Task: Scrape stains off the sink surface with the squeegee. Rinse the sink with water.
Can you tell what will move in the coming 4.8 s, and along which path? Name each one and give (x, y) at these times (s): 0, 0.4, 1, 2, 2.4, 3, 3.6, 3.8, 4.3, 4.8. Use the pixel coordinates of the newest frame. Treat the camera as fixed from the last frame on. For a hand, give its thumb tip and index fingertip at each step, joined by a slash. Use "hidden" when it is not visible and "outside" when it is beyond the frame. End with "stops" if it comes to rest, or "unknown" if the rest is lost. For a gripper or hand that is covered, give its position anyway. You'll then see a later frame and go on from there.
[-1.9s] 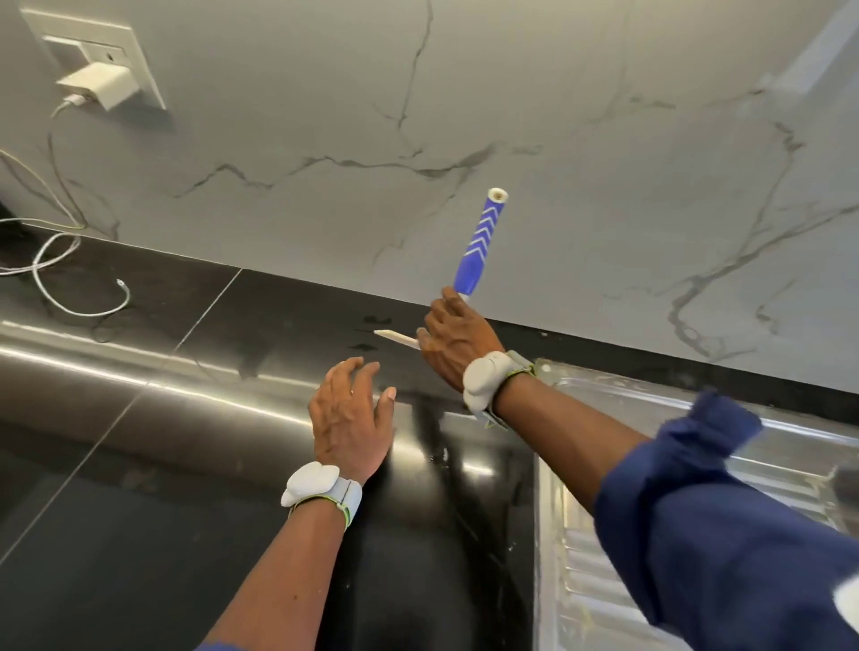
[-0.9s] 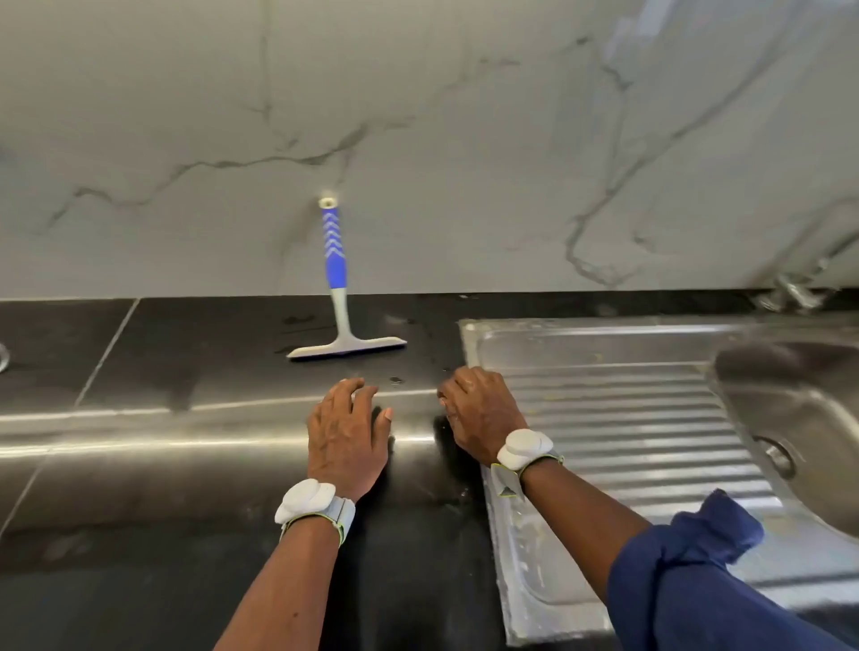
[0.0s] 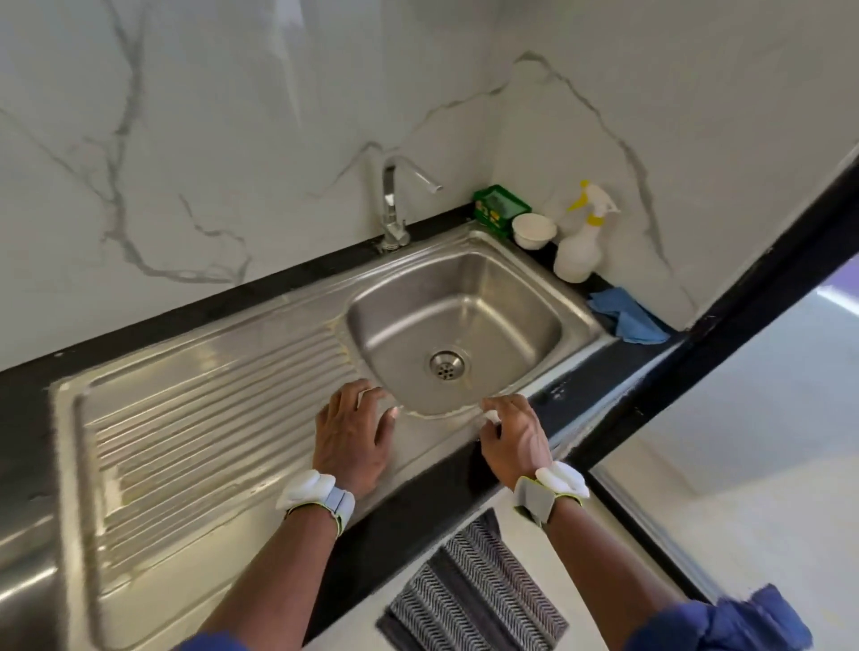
small white patterned bowl: (533, 230) (533, 230) (533, 230) (533, 230) (529, 229) (524, 227) (440, 253) (438, 252) (436, 260) (437, 266)
left hand: (387, 413)/(380, 399) (457, 359)/(451, 358) (465, 319)/(466, 312) (446, 306)/(440, 304) (433, 312)/(426, 311) (429, 297)/(420, 293) (402, 230)/(399, 232) (390, 238)/(394, 239) (385, 246)/(390, 251) (385, 246)/(391, 250)
right hand: (486, 425)/(479, 405) (536, 380)/(524, 371) (606, 293)/(602, 296) (533, 239)/(536, 262) unknown

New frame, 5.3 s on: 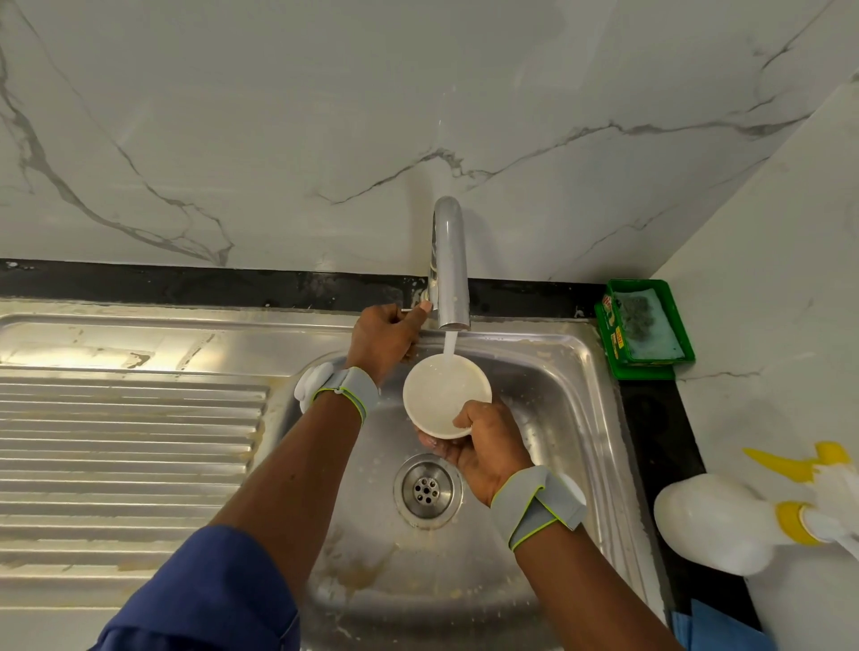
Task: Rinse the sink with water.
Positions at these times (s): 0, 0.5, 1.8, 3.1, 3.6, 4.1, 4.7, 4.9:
small white patterned bowl: (447, 396) (447, 403) outside (34, 309) (217, 316) (209, 386) (375, 436) (409, 432)
left hand: (414, 319)/(413, 334) (438, 302)/(426, 305) outside outside outside outside (307, 353)/(314, 316) (409, 327)/(414, 287)
right hand: (453, 425)/(451, 386) (455, 431)/(448, 391) (25, 497)/(52, 451) (66, 314)/(57, 322) (233, 334)/(200, 329) (226, 407)/(198, 395) (391, 443)/(355, 446) (427, 433)/(396, 445)

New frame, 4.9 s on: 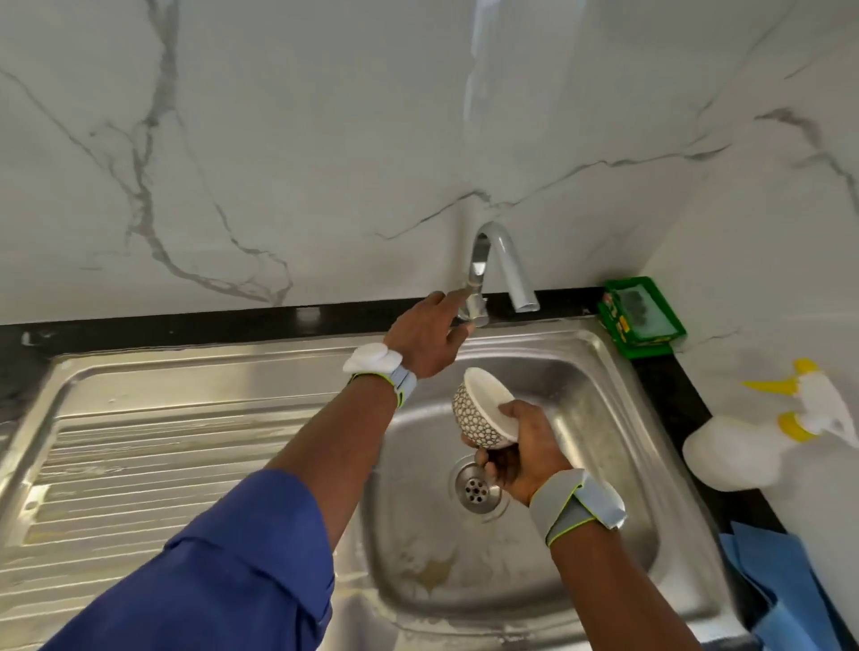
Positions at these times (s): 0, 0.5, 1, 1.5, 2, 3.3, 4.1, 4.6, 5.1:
small white patterned bowl: (485, 408) (489, 382) (489, 394) (490, 396) (488, 400) (504, 370) (561, 330) (536, 383) (500, 379)
left hand: (466, 327)/(462, 297) (470, 307)/(473, 315) (465, 313)/(468, 315) (456, 318)/(458, 320) (460, 315)/(459, 326) (487, 307)/(474, 308) (486, 312)/(470, 306) (487, 309)/(473, 310) (464, 309)/(468, 330)
right hand: (497, 410)/(469, 427) (509, 368)/(508, 381) (510, 383)/(503, 391) (512, 386)/(503, 390) (512, 399)/(499, 395) (525, 368)/(520, 376) (566, 344)/(544, 338) (552, 384)/(523, 395) (548, 352)/(524, 377)

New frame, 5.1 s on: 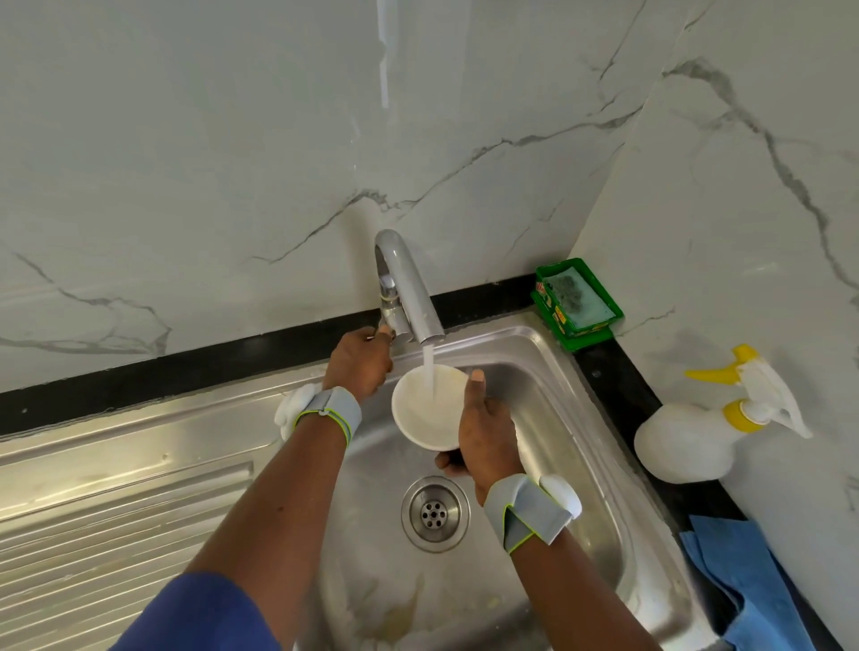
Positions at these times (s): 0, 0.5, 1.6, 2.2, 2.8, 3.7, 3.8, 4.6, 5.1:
small white patterned bowl: (432, 407) (428, 415) (432, 418) (438, 411) (511, 369) (603, 586) (588, 609) (490, 438) (453, 383)
left hand: (385, 329)/(392, 352) (383, 332)/(391, 356) (385, 329)/(389, 358) (404, 323)/(392, 335) (408, 339)/(392, 354) (450, 605)/outside (449, 632)/outside (428, 408)/(403, 377) (419, 317)/(395, 319)
right hand: (480, 370)/(460, 398) (471, 379)/(451, 409) (474, 384)/(454, 411) (479, 379)/(457, 408) (540, 376)/(498, 384) (601, 634)/(580, 596) outside/(566, 622) (525, 391)/(495, 418) (480, 340)/(455, 366)

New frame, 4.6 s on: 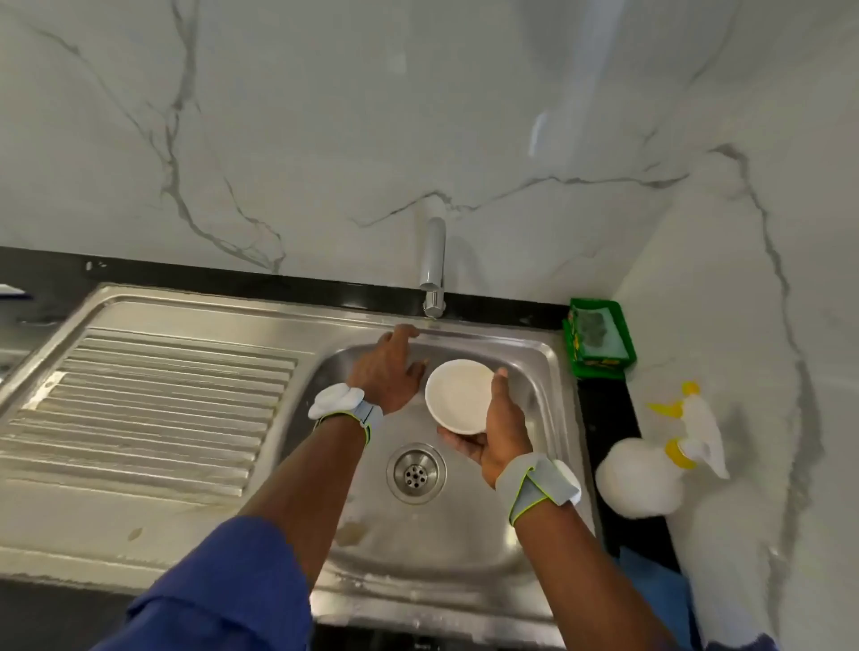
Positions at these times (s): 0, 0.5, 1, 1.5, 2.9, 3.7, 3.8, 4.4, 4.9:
small white patterned bowl: (460, 396) (451, 348) (427, 349) (426, 361) (433, 373) (237, 392) (199, 377) (149, 285) (115, 290)
chrome tap handle: (434, 306) (436, 303) (418, 314) (422, 315) (434, 307) (447, 302) stops
left hand: (425, 360)/(417, 332) (449, 297)/(432, 295) (423, 310)/(418, 312) (423, 311)/(421, 310) (433, 298)/(424, 298) (73, 469)/(52, 466) (7, 469)/outside outside outside
right hand: (498, 368)/(473, 387) (482, 321)/(459, 339) (458, 321)/(436, 341) (455, 334)/(435, 357) (457, 340)/(441, 358) (245, 354)/(252, 383) (199, 338)/(212, 365) (140, 254)/(161, 274) (101, 254)/(131, 271)

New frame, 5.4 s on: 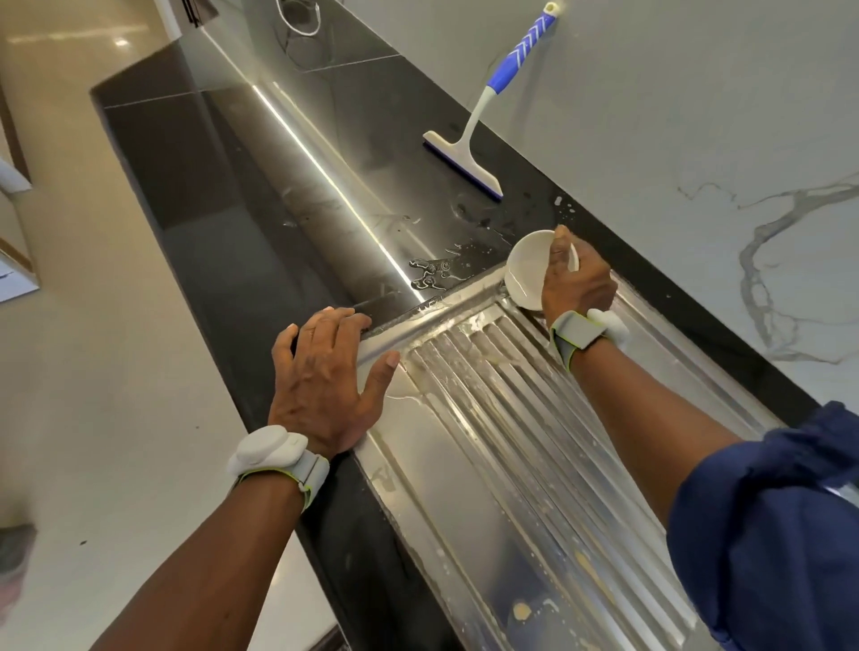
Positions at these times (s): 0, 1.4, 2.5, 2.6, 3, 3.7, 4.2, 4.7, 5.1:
small white patterned bowl: (538, 270) outside outside outside outside outside outside outside outside
left hand: (387, 351)/(362, 326) (840, 628)/(796, 552) outside outside outside outside outside outside (726, 582)/(673, 549)
right hand: (566, 227)/(563, 241) outside outside outside outside outside outside outside outside

